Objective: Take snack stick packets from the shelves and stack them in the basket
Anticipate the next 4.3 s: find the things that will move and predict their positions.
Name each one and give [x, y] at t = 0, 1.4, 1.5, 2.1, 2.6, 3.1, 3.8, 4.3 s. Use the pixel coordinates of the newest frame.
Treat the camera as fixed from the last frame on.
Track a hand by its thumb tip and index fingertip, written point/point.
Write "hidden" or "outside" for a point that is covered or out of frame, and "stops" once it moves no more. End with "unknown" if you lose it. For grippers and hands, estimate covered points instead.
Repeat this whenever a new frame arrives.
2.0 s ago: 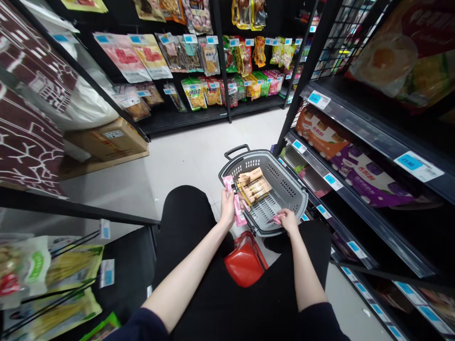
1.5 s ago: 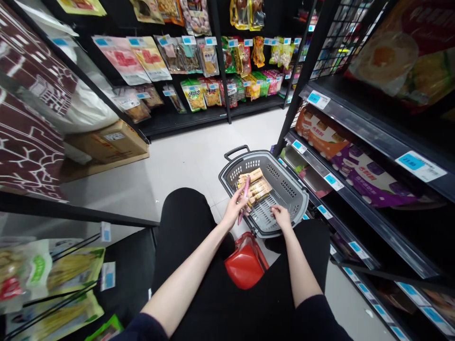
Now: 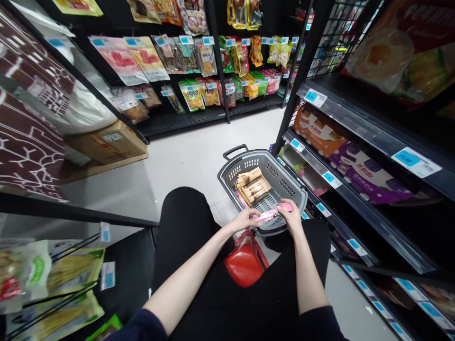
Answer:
pink snack stick packet: [270, 214] [272, 214] [273, 215] [272, 209] [265, 207] [265, 207] stops
left hand: [264, 226]/[262, 219] [263, 222]/[265, 222] [263, 225]/[267, 222] [254, 207]/[256, 206] [246, 200]/[247, 197] [246, 199]/[245, 198] [246, 200]/[245, 194] [247, 198]/[246, 194]
right hand: [280, 206]/[282, 200] [289, 202]/[287, 204] [289, 202]/[287, 204] [300, 202]/[290, 208] [282, 212]/[282, 208] [285, 209]/[284, 206] [285, 207]/[286, 200] [285, 206]/[286, 204]

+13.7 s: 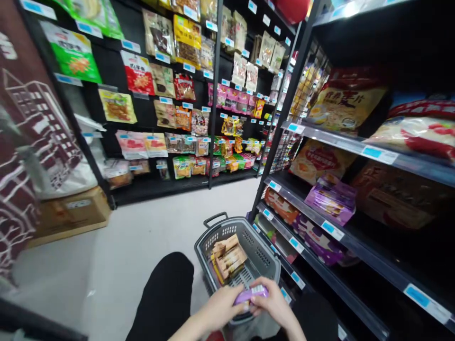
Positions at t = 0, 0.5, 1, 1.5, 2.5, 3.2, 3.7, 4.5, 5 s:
purple snack stick packet: [250, 295] [248, 304] [253, 287] [253, 277] [251, 279] [252, 274] [251, 281] hidden hidden
left hand: [249, 303]/[248, 299] [245, 315]/[243, 319] [241, 284]/[244, 280] [239, 271]/[240, 276] [238, 270]/[239, 272] [236, 271]/[236, 269] [222, 258]/[224, 253] [229, 260]/[231, 261] [231, 261]/[234, 263]
right hand: [250, 295]/[252, 286] [256, 300]/[256, 296] [269, 287]/[265, 282] [269, 280]/[267, 281] [270, 281]/[267, 280] [269, 285]/[269, 281] [262, 289]/[262, 286] [314, 214]/[314, 212] [335, 208]/[341, 201]

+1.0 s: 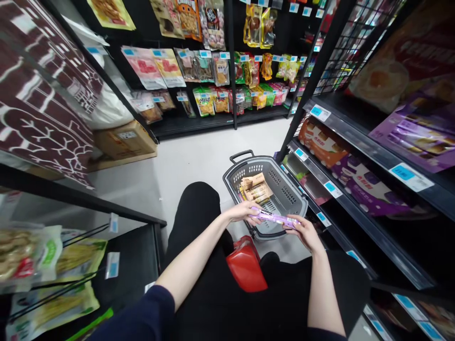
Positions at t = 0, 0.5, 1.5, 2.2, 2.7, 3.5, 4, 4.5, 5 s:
purple snack stick packet: [274, 219] [275, 211] [272, 211] [273, 208] [272, 213] hidden hidden hidden hidden
purple snack stick packet: hidden hidden hidden hidden hidden hidden hidden outside [258, 204]
left hand: [261, 215]/[265, 212] [260, 203]/[261, 207] [258, 202]/[260, 204] [257, 203]/[257, 201] [242, 189]/[243, 185] [249, 192]/[252, 193] [251, 193]/[254, 195] [256, 196]/[258, 198] [269, 210]/[275, 206]
right hand: [292, 222]/[288, 217] [292, 216]/[288, 216] [294, 217]/[289, 215] [292, 220]/[292, 217] [283, 221]/[283, 218] [383, 150]/[381, 148] [421, 145]/[439, 134] outside [261, 221]/[266, 209]

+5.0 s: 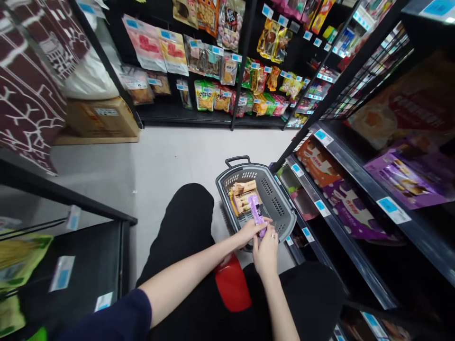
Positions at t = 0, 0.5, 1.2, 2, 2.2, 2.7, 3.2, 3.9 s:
purple snack stick packet: [257, 217] [255, 223] [266, 219] stops
left hand: [270, 225]/[273, 221] [257, 205]/[260, 206] [249, 198]/[256, 204] [253, 202]/[255, 201] [253, 202]/[255, 202] [256, 205]/[259, 208] [256, 213]/[258, 200] [257, 210]/[257, 200]
right hand: [258, 235]/[264, 223] [259, 241]/[259, 242] [278, 236]/[278, 228] [284, 232]/[284, 228] [285, 232]/[285, 228] [291, 234]/[289, 233] [283, 237]/[286, 229] [286, 235]/[288, 227]

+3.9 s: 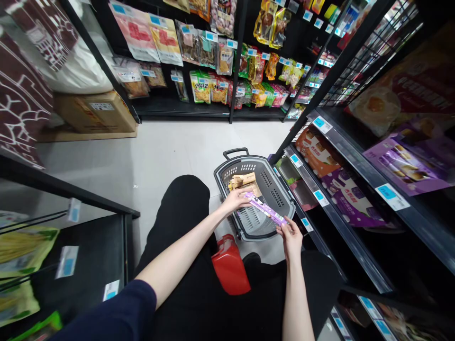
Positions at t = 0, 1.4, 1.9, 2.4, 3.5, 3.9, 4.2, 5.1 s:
purple snack stick packet: [265, 208] [251, 206] hidden hidden hidden hidden hidden hidden
purple snack stick packet: hidden hidden hidden hidden [256, 213] [254, 219] [256, 218] [276, 213]
left hand: [253, 200]/[253, 190] [240, 188]/[241, 190] [243, 188]/[242, 190] [248, 189]/[247, 192] [262, 211]/[260, 211] [256, 198]/[258, 203] [252, 195]/[257, 200] [258, 206]/[259, 205]
right hand: [282, 224]/[285, 216] [261, 212]/[259, 216] [316, 180]/[313, 180] [406, 166]/[408, 166] [255, 220]/[259, 220] [252, 228]/[255, 231] [258, 228]/[260, 230] [295, 227]/[292, 221]

